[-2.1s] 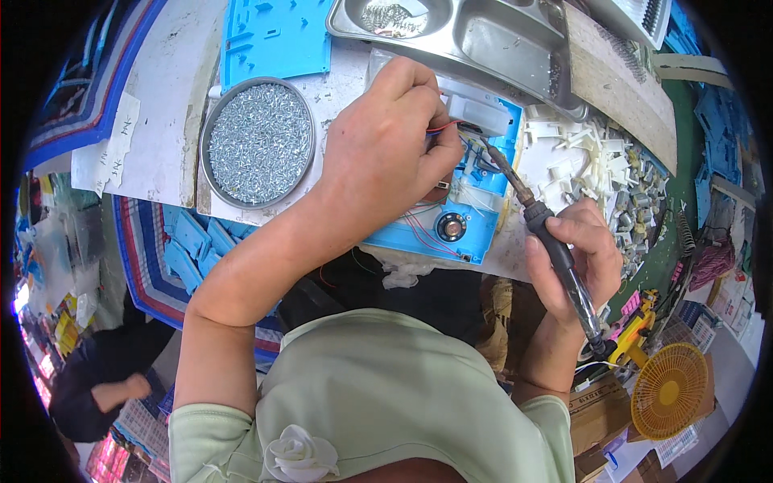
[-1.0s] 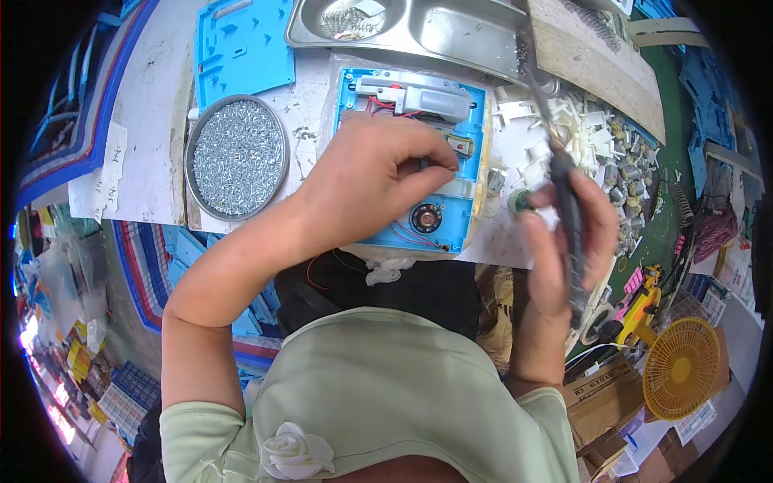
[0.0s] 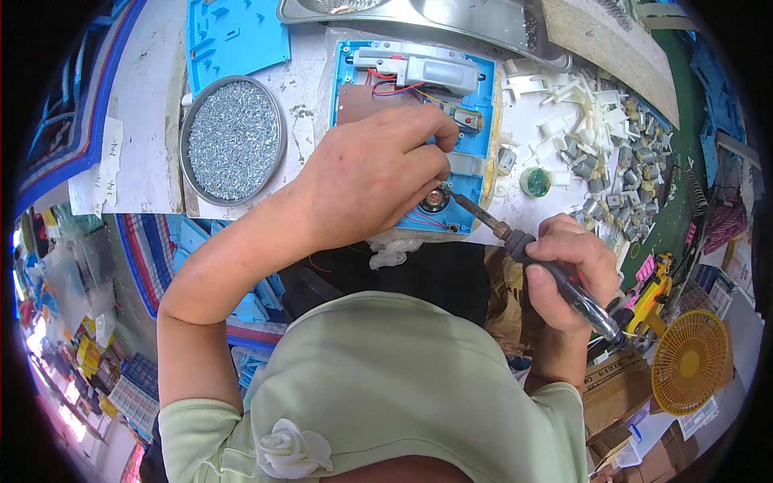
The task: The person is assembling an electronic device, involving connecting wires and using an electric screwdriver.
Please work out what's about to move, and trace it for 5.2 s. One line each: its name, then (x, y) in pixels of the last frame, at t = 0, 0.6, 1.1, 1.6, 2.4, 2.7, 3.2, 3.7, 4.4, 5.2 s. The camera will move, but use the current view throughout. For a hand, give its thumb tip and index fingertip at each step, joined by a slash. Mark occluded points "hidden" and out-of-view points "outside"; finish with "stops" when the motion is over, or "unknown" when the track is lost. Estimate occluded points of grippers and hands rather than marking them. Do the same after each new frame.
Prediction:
black soldering iron: (534, 255) (527, 249) (535, 256) (541, 256) (548, 259) (561, 253) (572, 249) (560, 253) (552, 254) (455, 194)
left hand: (423, 185)/(436, 171) (423, 185)/(435, 172) (422, 183)/(434, 172) (417, 187)/(433, 175) (410, 185)/(429, 174) (415, 166)/(433, 154) (413, 178)/(439, 169) (417, 185)/(434, 173) (417, 173)/(430, 164) (416, 158)/(423, 144)
right hand: (522, 263)/(535, 244) (518, 262)/(533, 243) (528, 268)/(544, 247) (532, 270)/(551, 248) (533, 270)/(554, 250) (545, 262)/(562, 242) (552, 261)/(571, 240) (538, 264)/(557, 243) (531, 271)/(552, 244) (436, 202)/(456, 168)

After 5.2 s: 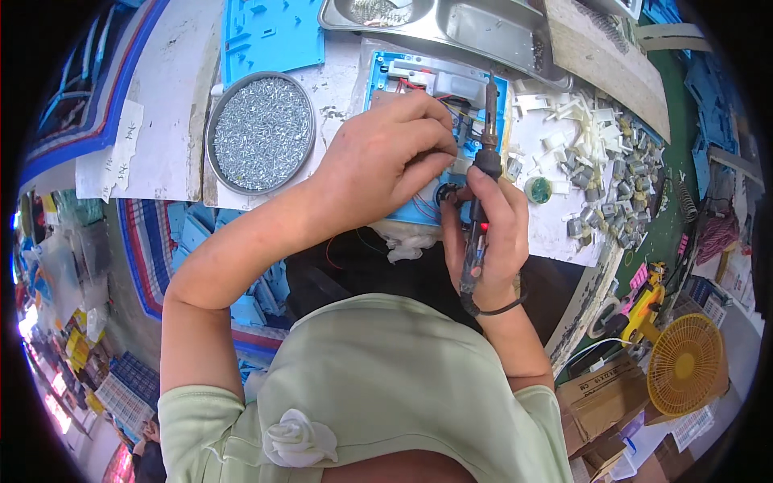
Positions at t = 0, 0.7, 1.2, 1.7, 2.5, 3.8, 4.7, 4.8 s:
black soldering iron: (484, 181) (548, 208) (544, 241) (542, 237) (607, 270) (682, 218) stops
left hand: (436, 161)/(443, 149) (439, 180)/(443, 170) (429, 182)/(440, 173) (435, 182)/(441, 172) (431, 180)/(439, 169) (410, 187)/(446, 171) (207, 260)/(161, 240) (155, 329)/(108, 320)
right hand: (450, 204)/(473, 170) (521, 237)/(546, 206) (539, 248)/(540, 228) (531, 244)/(532, 224) (617, 282)/(619, 260) (458, 211)/(475, 200) (507, 107)/(516, 94) (513, 115)/(520, 96)

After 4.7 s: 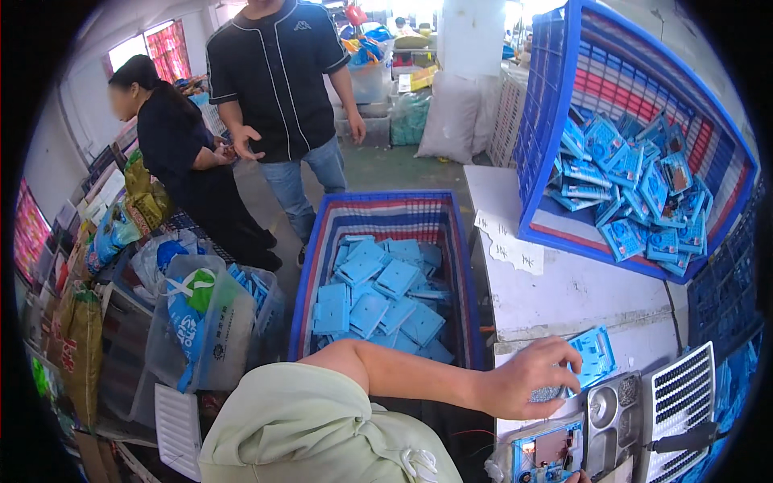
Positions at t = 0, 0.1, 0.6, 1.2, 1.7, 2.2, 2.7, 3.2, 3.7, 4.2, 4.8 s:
left hand: (556, 406)/(573, 394) (559, 397)/(576, 383) (553, 397)/(572, 379) (565, 402)/(593, 370) (554, 390)/(582, 345) (550, 399)/(586, 342) (521, 386)/(554, 326) (517, 382)/(540, 314) (521, 392)/(544, 319) (533, 418)/(562, 340) (494, 403)/(495, 328)
right hand: (576, 474)/(579, 476) (577, 476)/(580, 477) outside outside outside outside outside outside outside outside outside

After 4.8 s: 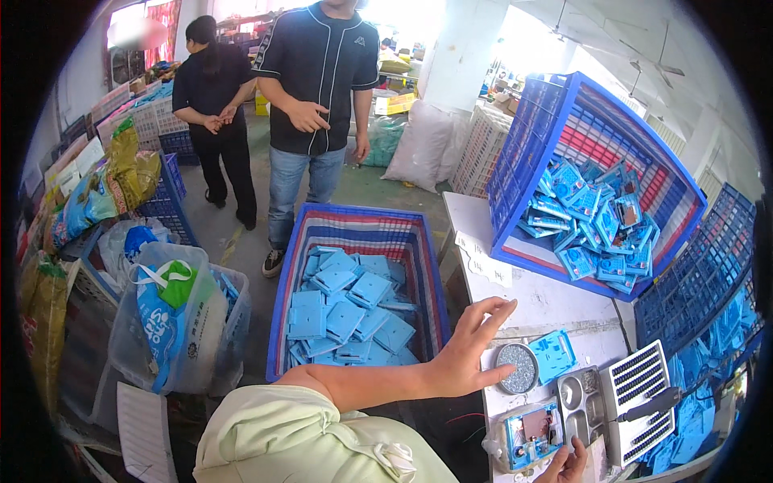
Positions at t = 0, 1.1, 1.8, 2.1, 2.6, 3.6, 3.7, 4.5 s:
left hand: (509, 368)/(516, 304) (523, 371)/(541, 318) (534, 382)/(551, 328) (539, 382)/(559, 328) (522, 369)/(546, 330) (529, 433)/(541, 432) (530, 436)/(543, 435) (526, 451)/(544, 450)
right hand: (563, 448)/(572, 440) (551, 473)/(559, 470) (560, 476)/(563, 475) (559, 477)/(565, 473) (556, 474)/(560, 473) (541, 449)/(541, 458) (542, 450)/(541, 458) (546, 463)/(537, 464)

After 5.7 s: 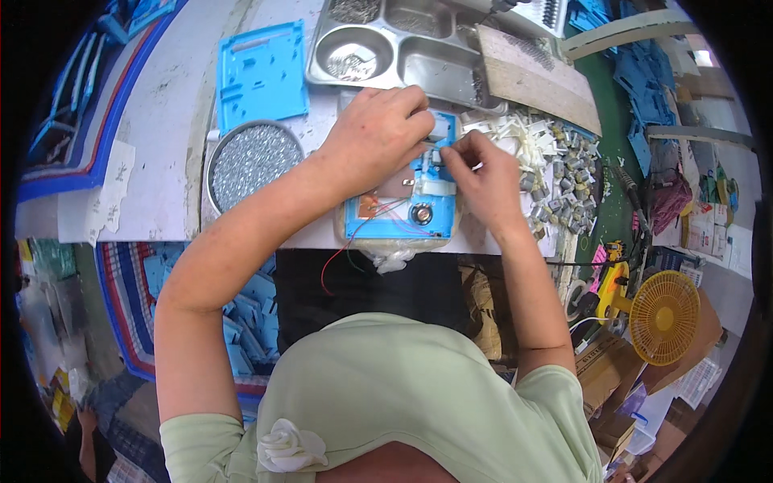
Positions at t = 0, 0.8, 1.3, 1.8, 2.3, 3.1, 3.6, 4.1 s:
blue plastic back cover: hidden (643, 150) (646, 147) (661, 138) (389, 127) (401, 168) (403, 167) (407, 173)
left hand: (421, 149)/(420, 131) (395, 157)/(394, 141) (404, 152)/(404, 132) (461, 163)/(466, 122) (366, 158)/(350, 110) (372, 197)/(351, 142) (310, 198)/(310, 175) (264, 181)/(253, 183)
right hand: (444, 152)/(454, 153) (646, 167)/(647, 155) (663, 166)/(667, 156) (703, 178)/(711, 141) (460, 176)/(474, 119) (441, 187)/(442, 156) (440, 190)/(439, 158) outside

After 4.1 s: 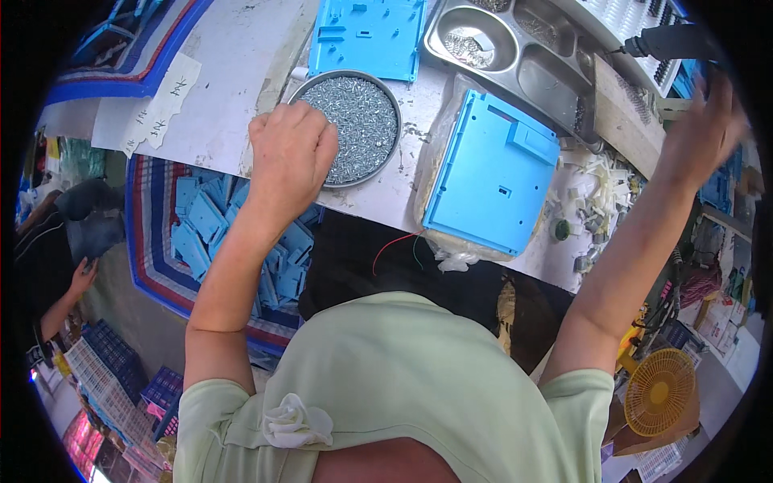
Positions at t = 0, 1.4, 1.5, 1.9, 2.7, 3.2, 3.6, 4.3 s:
left hand: (340, 138)/(328, 137) (458, 114)/(439, 113) (463, 113)/(445, 110) (466, 116)/(438, 111) (354, 129)/(344, 131) (343, 112)/(328, 113) (360, 108)/(350, 102) (388, 173)/(387, 169)

